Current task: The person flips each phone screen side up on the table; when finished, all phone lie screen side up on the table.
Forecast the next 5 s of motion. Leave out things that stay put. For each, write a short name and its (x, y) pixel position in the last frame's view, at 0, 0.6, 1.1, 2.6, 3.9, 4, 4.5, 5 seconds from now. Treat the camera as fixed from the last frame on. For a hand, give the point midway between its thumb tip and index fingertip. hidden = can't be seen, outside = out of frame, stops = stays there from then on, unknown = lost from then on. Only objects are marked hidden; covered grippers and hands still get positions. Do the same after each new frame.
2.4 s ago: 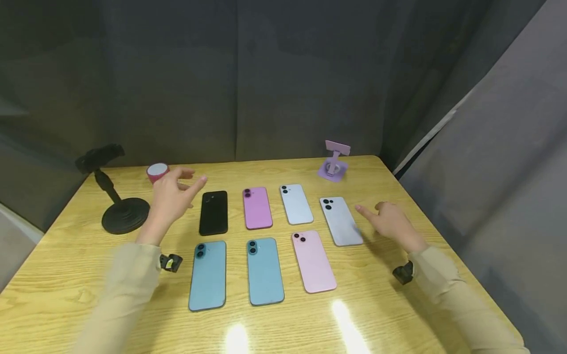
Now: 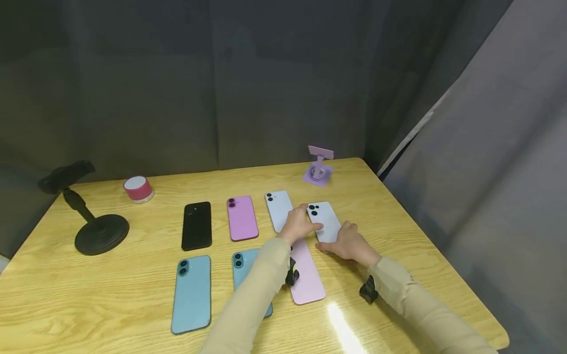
right hand: (339, 237) (339, 236) (338, 237) (333, 232) (330, 224) (329, 223) (327, 213) (339, 210)

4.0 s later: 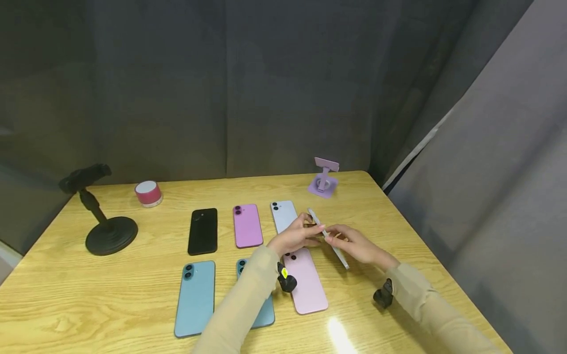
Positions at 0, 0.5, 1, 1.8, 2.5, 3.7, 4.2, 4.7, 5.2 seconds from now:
left hand: (324, 223) (328, 218) (325, 212) (321, 211) (322, 213) (323, 223) (326, 224) stops
right hand: (333, 232) (331, 223) (343, 220) (350, 218) (348, 214) (347, 221) stops

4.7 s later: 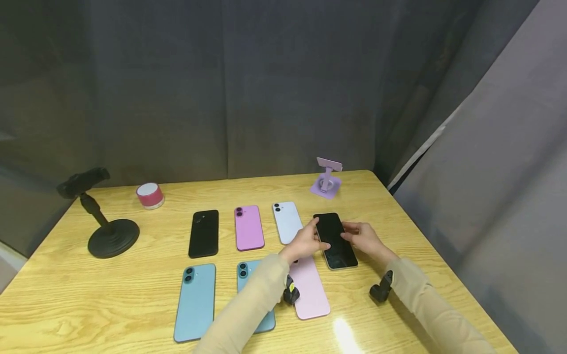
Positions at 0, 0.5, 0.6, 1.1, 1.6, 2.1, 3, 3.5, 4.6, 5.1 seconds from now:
left hand: (330, 229) (331, 228) (330, 227) (331, 230) (332, 232) (332, 232) (314, 243) (300, 253) (303, 254) (303, 260)
right hand: (348, 226) (349, 227) (349, 227) (350, 226) (351, 226) (351, 226) (338, 240) (325, 291) (320, 293) (320, 293)

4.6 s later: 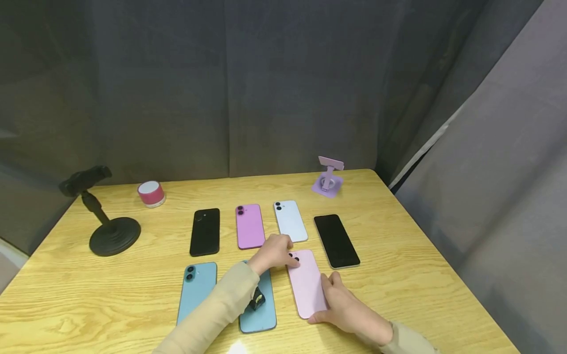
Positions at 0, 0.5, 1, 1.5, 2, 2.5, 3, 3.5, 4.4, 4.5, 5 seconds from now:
pale pink phone: (307, 283) (308, 283) (306, 282) (307, 279) (311, 277) (310, 277) (309, 278) (312, 276) (312, 273) stops
left hand: (304, 253) (304, 259) (304, 260) (307, 256) (310, 254) (311, 251) (315, 248) (312, 246) (304, 244) stops
right hand: (322, 293) (322, 293) (315, 287) (317, 288) (319, 291) (320, 291) (316, 276) (318, 270) unknown

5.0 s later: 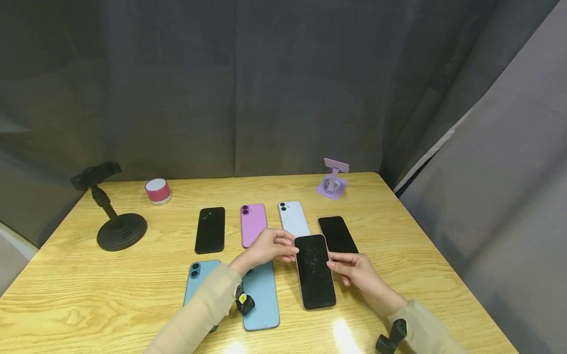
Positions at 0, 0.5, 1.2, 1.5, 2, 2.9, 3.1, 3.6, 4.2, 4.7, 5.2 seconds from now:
left hand: (305, 243) (305, 244) (300, 249) (300, 254) (300, 254) (301, 255) (301, 256) (301, 256) (294, 254) (281, 249) (269, 255)
right hand: (335, 257) (333, 255) (329, 254) (328, 258) (327, 259) (326, 262) (327, 262) (327, 262) (327, 257) (297, 273) (280, 297)

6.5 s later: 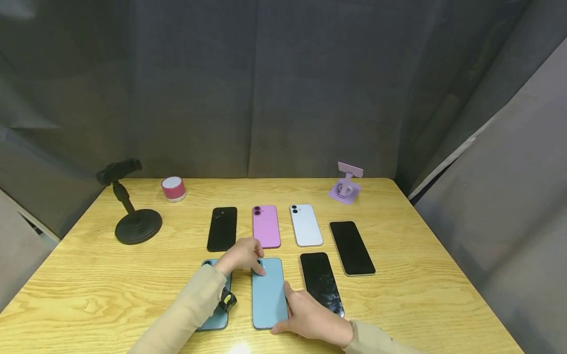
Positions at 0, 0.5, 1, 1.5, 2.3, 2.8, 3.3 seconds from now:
right hand: (286, 300) (286, 300) (283, 288) (279, 295) (280, 298) (279, 280) (277, 267)

